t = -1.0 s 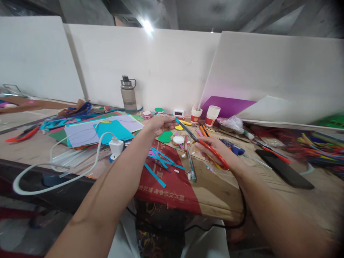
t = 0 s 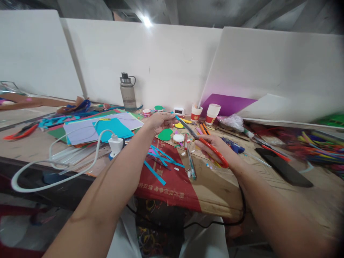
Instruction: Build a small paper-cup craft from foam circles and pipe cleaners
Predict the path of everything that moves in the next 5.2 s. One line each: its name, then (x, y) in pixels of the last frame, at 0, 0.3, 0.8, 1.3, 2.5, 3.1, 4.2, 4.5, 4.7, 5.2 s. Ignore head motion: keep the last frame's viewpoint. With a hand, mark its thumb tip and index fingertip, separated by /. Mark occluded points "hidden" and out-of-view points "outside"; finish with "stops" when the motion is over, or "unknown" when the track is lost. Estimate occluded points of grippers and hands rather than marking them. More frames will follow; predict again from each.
red and yellow handled scissors: (203, 143) (203, 143) (202, 143) (202, 144) (203, 143) (203, 143) (203, 144) (206, 142) (200, 144) (210, 134)
small blue foam piece: (177, 118) (177, 118) (177, 117) (177, 116) (178, 117) (178, 117) (177, 117) (179, 116) (182, 116) (195, 128)
left hand: (175, 116)/(174, 115) (175, 115)/(174, 116) (176, 114)/(174, 115) (175, 113)/(174, 115) (176, 114)/(175, 116) (176, 114)/(175, 116) (175, 114)/(173, 116) (179, 114)/(176, 118) (186, 119)/(183, 122) (199, 132)/(195, 135)
right hand: (192, 143)/(193, 146) (192, 144)/(193, 146) (191, 145)/(194, 145) (191, 145)/(197, 147) (192, 144)/(196, 147) (192, 143)/(196, 147) (194, 147)/(195, 140) (202, 142)/(203, 143) (201, 147)/(203, 141) (199, 133)/(195, 134)

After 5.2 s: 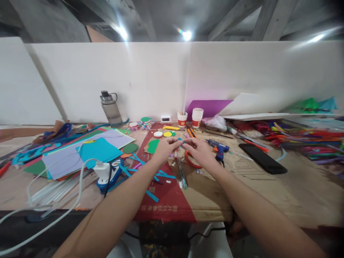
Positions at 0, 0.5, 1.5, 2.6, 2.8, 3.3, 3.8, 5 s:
small blue foam piece: (180, 140) (182, 143) (182, 150) (187, 164) stops
white foam circle craft with pink tabs: hidden hidden hidden hidden (168, 148) (170, 147) (168, 142) (181, 142)
left hand: (185, 142)/(182, 146) (186, 146)/(181, 150) (185, 150)/(180, 153) unknown
right hand: (185, 144)/(182, 144) (185, 146)/(185, 150) (184, 148)/(184, 153) (187, 161)/(190, 163) (186, 160)/(190, 162) (187, 159)/(191, 162) (186, 151)/(186, 155) (186, 144)/(185, 142)

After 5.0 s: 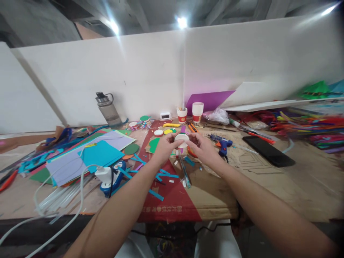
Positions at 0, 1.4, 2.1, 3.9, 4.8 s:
white foam circle craft with pink tabs: (182, 140) (162, 132) (160, 131) (155, 131) (160, 131)
left hand: (185, 141)/(182, 138) (161, 131)/(160, 130) (157, 131)/(158, 131) (153, 131)/(154, 130) (158, 131)/(158, 131)
right hand: (187, 142)/(186, 139) (183, 141)/(183, 142) (180, 144)/(183, 144) (180, 142)/(180, 138) (183, 139)/(182, 140)

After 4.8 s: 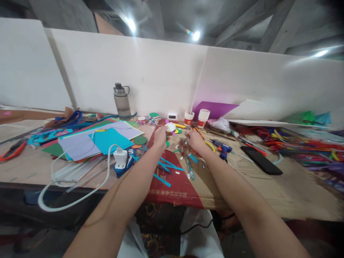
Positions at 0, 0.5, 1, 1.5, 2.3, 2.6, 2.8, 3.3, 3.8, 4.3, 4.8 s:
right hand: (189, 139)/(187, 140) (187, 138)/(186, 139) (186, 138)/(184, 139) (187, 137)/(186, 140) (178, 148)/(177, 147) (178, 147)/(176, 145) (177, 148)/(176, 146) (179, 174)/(175, 179) (174, 178)/(172, 181) (188, 146)/(187, 144) (187, 145)/(185, 146)

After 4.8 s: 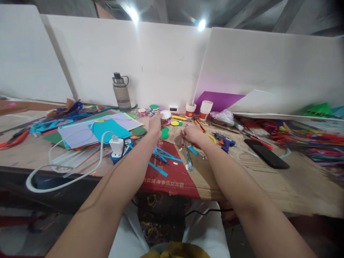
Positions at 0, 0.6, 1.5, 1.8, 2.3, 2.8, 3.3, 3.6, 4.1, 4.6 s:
small white scrap: (175, 163) (175, 163) (175, 163) (175, 163) (176, 164) (182, 184) (182, 184) (182, 184) hidden hidden
right hand: (187, 137)/(185, 138) (186, 137)/(184, 138) (185, 137)/(182, 137) (175, 158)/(172, 159) (178, 161)/(173, 167) (186, 164)/(184, 167) (193, 165)/(188, 168) (183, 162)/(179, 164) (183, 148)/(181, 150) (185, 158)/(183, 161)

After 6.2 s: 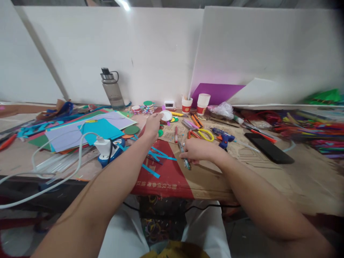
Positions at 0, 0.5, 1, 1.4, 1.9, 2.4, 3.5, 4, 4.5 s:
white foam circle craft with pink tabs: (166, 116) (170, 116) (170, 117) (173, 118) (173, 121) (170, 120) stops
left hand: (165, 114)/(165, 116) (170, 114)/(169, 113) (170, 115)/(170, 113) (173, 117)/(173, 115) (176, 119)/(173, 118) (173, 119)/(170, 117) stops
right hand: (181, 157)/(192, 163) (182, 132)/(186, 139) (204, 113)/(201, 117) (198, 120)/(198, 124) (205, 122)/(206, 126) (188, 140)/(184, 142) (185, 141)/(182, 142) (186, 140)/(186, 141) (183, 145)/(182, 149)

